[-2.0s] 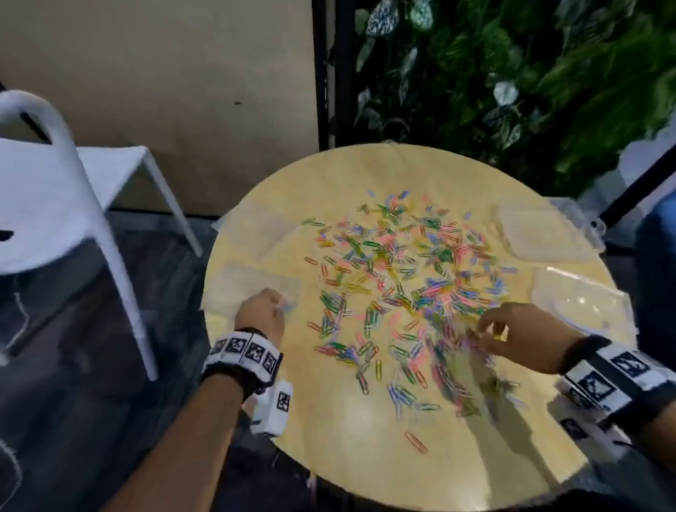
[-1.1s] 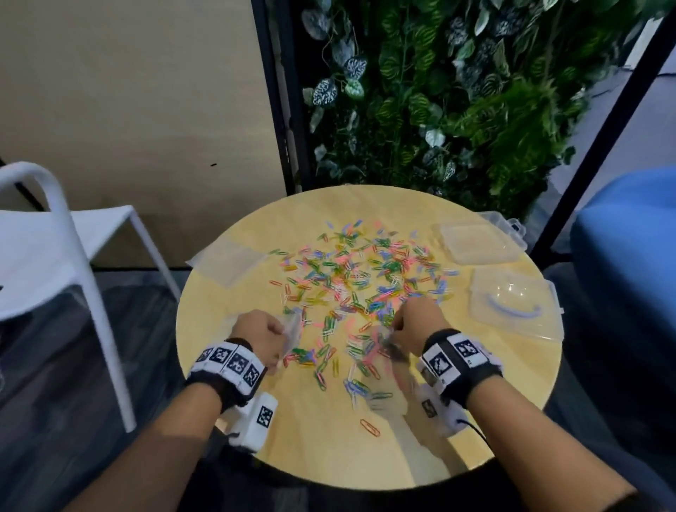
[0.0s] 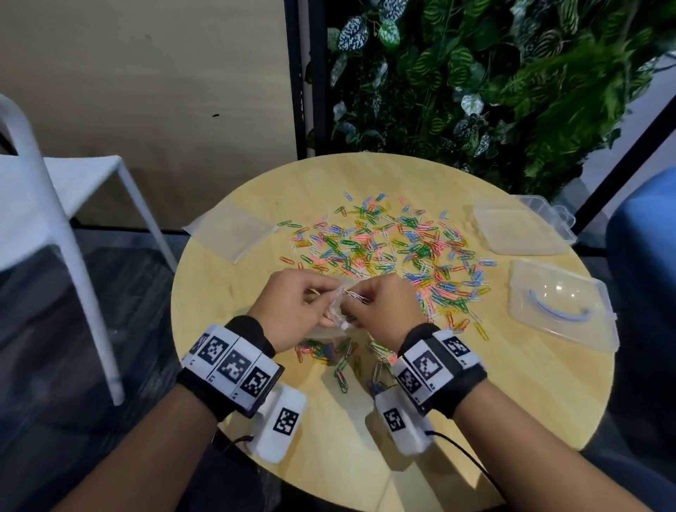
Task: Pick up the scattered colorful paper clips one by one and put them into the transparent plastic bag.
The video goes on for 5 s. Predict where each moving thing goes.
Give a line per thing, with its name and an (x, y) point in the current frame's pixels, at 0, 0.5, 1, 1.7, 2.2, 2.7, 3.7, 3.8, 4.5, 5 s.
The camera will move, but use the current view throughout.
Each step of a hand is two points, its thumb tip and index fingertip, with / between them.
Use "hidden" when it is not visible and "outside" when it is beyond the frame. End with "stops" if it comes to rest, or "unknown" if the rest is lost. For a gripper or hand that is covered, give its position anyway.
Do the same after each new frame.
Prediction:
transparent plastic bag: (325, 314) (323, 293) (265, 264) (340, 296) (352, 320) (342, 327) (327, 308) (331, 311) (344, 317) (341, 332)
small bunch of paper clips: hidden hidden hidden hidden hidden hidden (369, 354) (368, 355) (397, 307) (362, 313)
left hand: (332, 296)/(341, 285) (317, 282)/(324, 275) (241, 251)/(249, 241) (328, 289)/(338, 286) (357, 294)/(361, 289) (352, 301)/(358, 292) (319, 294)/(327, 291) (323, 298)/(330, 295) (333, 304)/(343, 307) (347, 304)/(354, 298)
right hand: (343, 296)/(342, 304) (334, 303)/(323, 314) (297, 368)/(283, 351) (389, 279)/(387, 274) (374, 310)/(362, 301) (367, 312)/(358, 314) (362, 380)/(356, 333) (355, 371)/(350, 341) (405, 303)/(400, 302) (370, 318)/(358, 309)

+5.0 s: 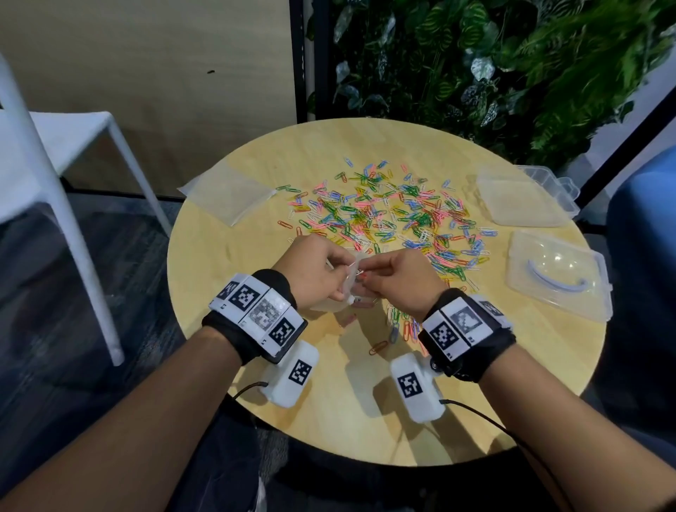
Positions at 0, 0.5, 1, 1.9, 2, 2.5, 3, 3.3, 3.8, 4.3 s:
transparent plastic bag: (338, 293) (342, 273) (340, 276) (347, 282) (344, 290) (347, 293) (330, 262) (321, 258) (326, 268) (343, 285)
small bunch of paper clips: hidden hidden (407, 307) (364, 276) (358, 276) hidden hidden hidden hidden hidden
left hand: (345, 266)/(352, 261) (331, 258)/(339, 260) (327, 260)/(338, 262) (341, 267)/(351, 255) (348, 265)/(356, 255) (349, 267)/(360, 254) (316, 246)/(331, 234) (308, 242)/(324, 232) (314, 253)/(330, 244) (339, 268)/(342, 277)
right hand: (368, 281)/(356, 273) (409, 265)/(398, 258) (397, 332)/(396, 287) (373, 274)/(364, 269) (366, 278)/(356, 271) (361, 286)/(354, 280) (415, 298)/(418, 276) (407, 361)/(408, 301) (365, 297)/(360, 289) (399, 260)/(398, 259)

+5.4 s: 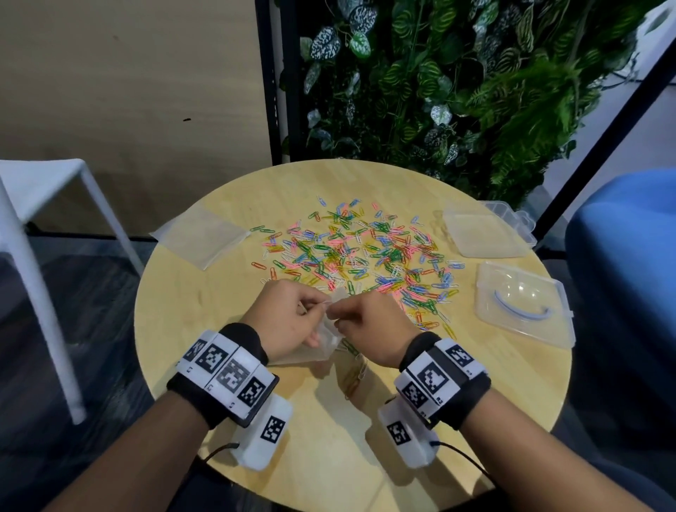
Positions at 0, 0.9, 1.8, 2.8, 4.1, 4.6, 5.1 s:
transparent plastic bag: (317, 340) (264, 311) (307, 340) (264, 307) (294, 322) (286, 345) (284, 344)
small bunch of paper clips: hidden hidden hidden (343, 350) (329, 283) (321, 300) hidden
left hand: (323, 302)/(333, 298) (263, 275)/(278, 275) (313, 304)/(324, 311) (250, 272)/(262, 267) (287, 296)/(301, 298) (307, 298)/(318, 296) (300, 301)/(311, 296)
right hand: (346, 319)/(327, 312) (316, 364)/(307, 327) (329, 307)/(323, 300) (334, 381)/(338, 341) (334, 283)/(330, 284) (311, 307)/(304, 304) (316, 323)/(305, 313)

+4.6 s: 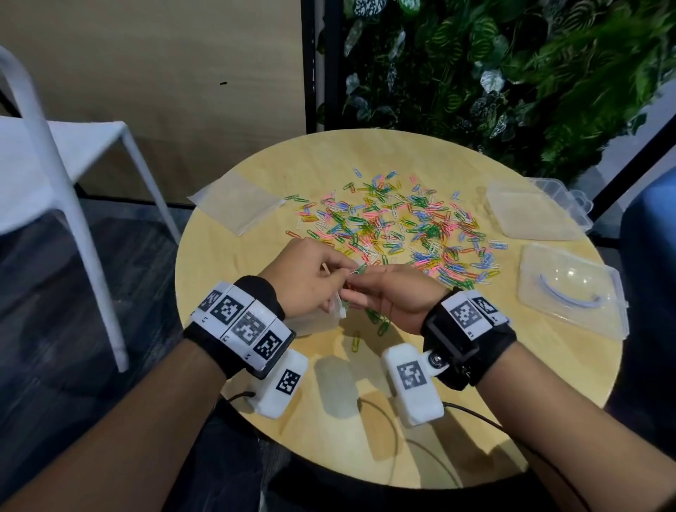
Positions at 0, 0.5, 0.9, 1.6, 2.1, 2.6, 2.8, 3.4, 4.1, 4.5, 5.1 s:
transparent plastic bag: (321, 314) (318, 312) (297, 278) (290, 284) (319, 292) (331, 309) (331, 313) (311, 287) (319, 289) (342, 294) (354, 308)
small bunch of paper clips: hidden hidden hidden hidden hidden hidden hidden hidden (427, 291) (395, 247) (379, 268)
left hand: (344, 268)/(355, 267) (337, 270)/(348, 266) (288, 242)/(303, 240) (278, 245)/(295, 239) (315, 265)/(331, 262) (338, 272)/(349, 271) (339, 272)/(353, 275) (301, 255)/(319, 252) (314, 260)/(330, 258) (341, 265)/(353, 263) (365, 263)/(375, 258)
right hand: (348, 277)/(341, 274) (351, 294)/(340, 284) (381, 265)/(353, 269) (394, 330)/(368, 313) (411, 309)/(417, 314) (349, 289)/(352, 293) (356, 300)/(354, 308) (395, 347)/(372, 322) (435, 290)/(428, 286) (407, 251)/(398, 238) (374, 285)/(365, 280)

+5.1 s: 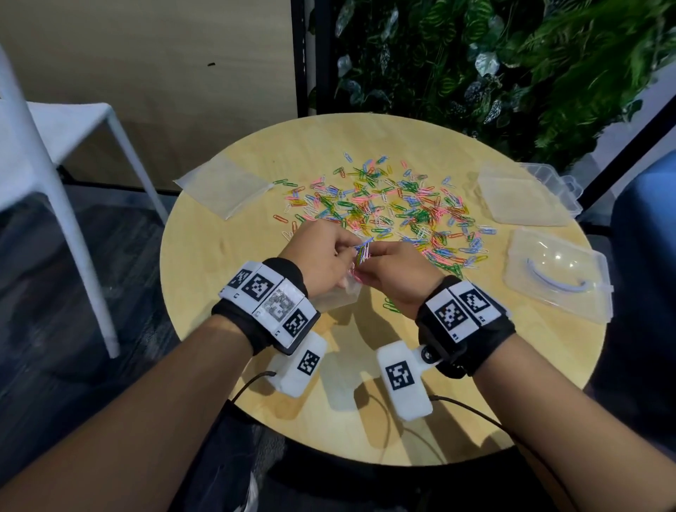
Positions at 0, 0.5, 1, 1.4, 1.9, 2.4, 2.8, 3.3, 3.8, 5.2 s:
transparent plastic bag: (339, 290) (341, 291) (326, 270) (307, 263) (310, 264) (333, 283) (329, 296) (308, 264) (296, 261) (323, 280)
small bunch of paper clips: hidden hidden hidden hidden hidden hidden hidden hidden (364, 264) (329, 253)
left hand: (350, 246)/(361, 241) (353, 246)/(363, 242) (323, 236)/(336, 234) (300, 225)/(314, 221) (303, 232)/(320, 229) (338, 244)/(350, 242) (347, 251)/(359, 248) (300, 229)/(314, 224) (282, 225)/(298, 219) (322, 236)/(335, 236)
right hand: (359, 267)/(350, 262) (356, 277)/(349, 264) (424, 269)/(428, 254) (404, 318)/(419, 290) (407, 283)/(411, 288) (358, 265)/(360, 264) (359, 273)/(342, 281) (424, 336)/(439, 300) (348, 278)/(367, 241) (333, 253)/(338, 269)

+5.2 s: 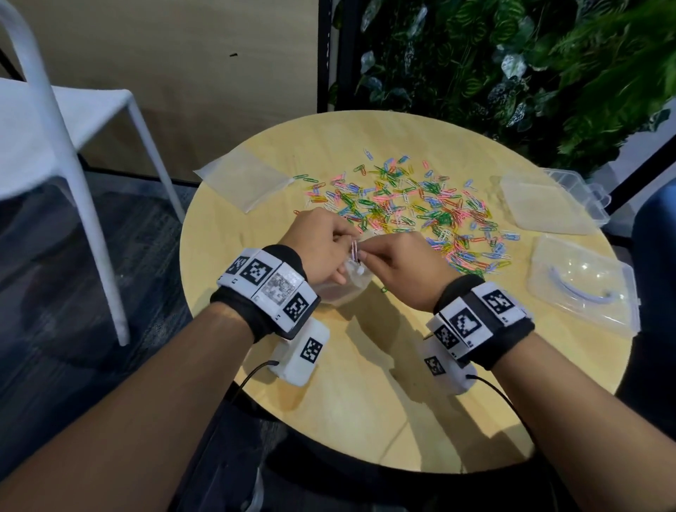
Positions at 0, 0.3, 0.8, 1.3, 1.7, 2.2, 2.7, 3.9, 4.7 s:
transparent plastic bag: (348, 279) (332, 277) (256, 230) (288, 240) (321, 256) (337, 270) (332, 271) (343, 259) (366, 285)
small bunch of paper clips: hidden hidden hidden (364, 272) (385, 248) (353, 242) hidden hidden hidden
small bunch of paper clips: hidden hidden hidden hidden hidden hidden hidden (432, 253) (388, 249)
left hand: (348, 234)/(360, 235) (333, 226)/(350, 225) (247, 189)/(262, 192) (283, 212)/(298, 220) (318, 228)/(332, 233) (347, 226)/(354, 230) (346, 226)/(350, 228) (352, 226)/(356, 228) (379, 241)/(385, 242)
right hand: (360, 252)/(363, 268) (354, 250)/(343, 251) (322, 260)/(307, 244) (378, 286)/(362, 285) (394, 251)/(388, 247) (363, 247)/(349, 237) (368, 250)/(344, 258) (445, 254)/(431, 250) (391, 262)/(381, 250)

